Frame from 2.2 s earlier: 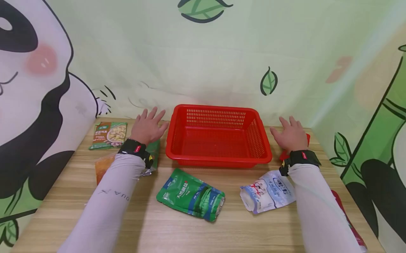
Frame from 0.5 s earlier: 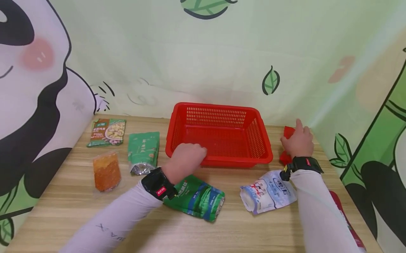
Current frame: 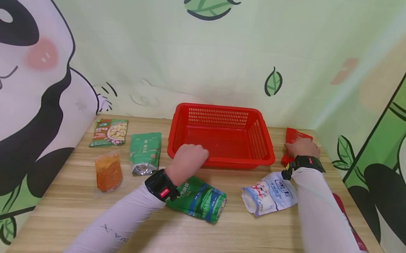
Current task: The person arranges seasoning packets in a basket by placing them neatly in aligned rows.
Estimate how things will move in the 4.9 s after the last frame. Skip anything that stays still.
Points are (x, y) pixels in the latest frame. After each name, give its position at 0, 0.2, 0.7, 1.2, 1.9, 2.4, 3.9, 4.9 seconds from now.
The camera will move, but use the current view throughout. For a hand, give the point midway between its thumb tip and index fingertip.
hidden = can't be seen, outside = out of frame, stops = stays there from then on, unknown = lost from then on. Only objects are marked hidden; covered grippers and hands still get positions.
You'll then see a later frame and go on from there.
red dried chili pouch: (296, 146) (296, 146) (296, 146) (297, 146) (295, 144) (293, 136) (250, 131) (224, 136)
left hand: (200, 161) (199, 161) (199, 160) (200, 160) (199, 160) (200, 161) (207, 159) (229, 138)
right hand: (284, 145) (284, 149) (285, 152) (285, 152) (286, 150) (284, 140) (247, 140) (226, 146)

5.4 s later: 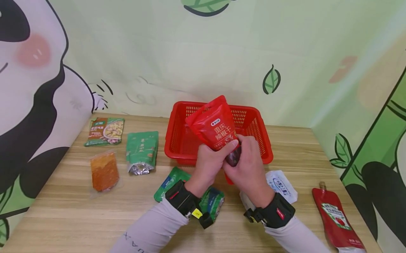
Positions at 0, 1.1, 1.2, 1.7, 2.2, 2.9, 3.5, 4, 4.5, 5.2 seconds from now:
red dried chili pouch: (219, 134) (219, 135) (220, 135) (220, 136) (222, 143) (232, 159) (233, 162) (233, 159) (237, 153) (251, 124)
left hand: (225, 135) (224, 135) (224, 135) (223, 136) (223, 142) (233, 158) (233, 159) (231, 161) (226, 162) (202, 159)
right hand: (222, 146) (221, 146) (221, 146) (220, 149) (225, 150) (228, 144) (227, 144) (228, 144) (231, 137) (246, 111)

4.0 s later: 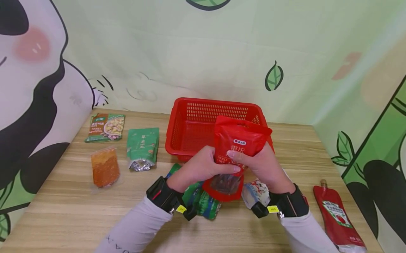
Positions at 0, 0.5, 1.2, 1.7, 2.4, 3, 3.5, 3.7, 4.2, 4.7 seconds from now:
red dried chili pouch: (234, 157) (238, 150) (253, 121) (255, 114) (253, 114) (252, 117) stops
left hand: (232, 158) (227, 159) (203, 156) (198, 155) (194, 154) stops
right hand: (229, 141) (232, 134) (248, 108) (251, 102) (248, 105) (247, 110) (247, 111) (247, 113) (246, 118) (247, 118)

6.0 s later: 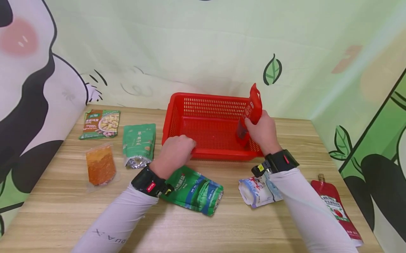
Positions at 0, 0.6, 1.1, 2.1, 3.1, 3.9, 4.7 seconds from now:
white and blue salt pouch: (265, 187) (265, 187) (265, 187) (265, 187) (265, 185) (264, 185) (257, 185)
left hand: (191, 152) (192, 151) (191, 152) (192, 152) (191, 152) (198, 153) (218, 179)
right hand: (244, 118) (248, 120) (252, 127) (246, 183) (249, 185) (250, 185) (244, 186)

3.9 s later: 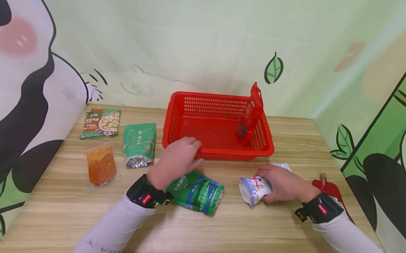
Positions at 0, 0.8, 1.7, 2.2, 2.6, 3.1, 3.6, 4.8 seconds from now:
white and blue salt pouch: (265, 184) (258, 185) (252, 181) (250, 179) (240, 161) (236, 146) (242, 149) (243, 150)
left hand: (199, 153) (219, 179) (230, 182) (226, 178) (218, 166) (212, 156) (218, 160) (218, 161)
right hand: (251, 184) (245, 186) (233, 184) (228, 180) (229, 170) (244, 163) (239, 149) (238, 144)

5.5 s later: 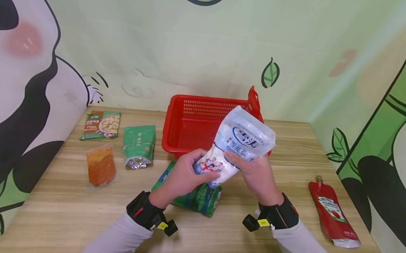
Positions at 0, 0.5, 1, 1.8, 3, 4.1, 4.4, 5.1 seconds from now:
white and blue salt pouch: (235, 147) (224, 130) (221, 108) (222, 119) (225, 118) (225, 121) (228, 120) (230, 121)
left hand: (213, 162) (208, 148) (196, 146) (195, 152) unknown
right hand: (227, 142) (218, 127) (216, 105) (218, 116) (221, 121) (222, 130) (223, 130) (226, 131)

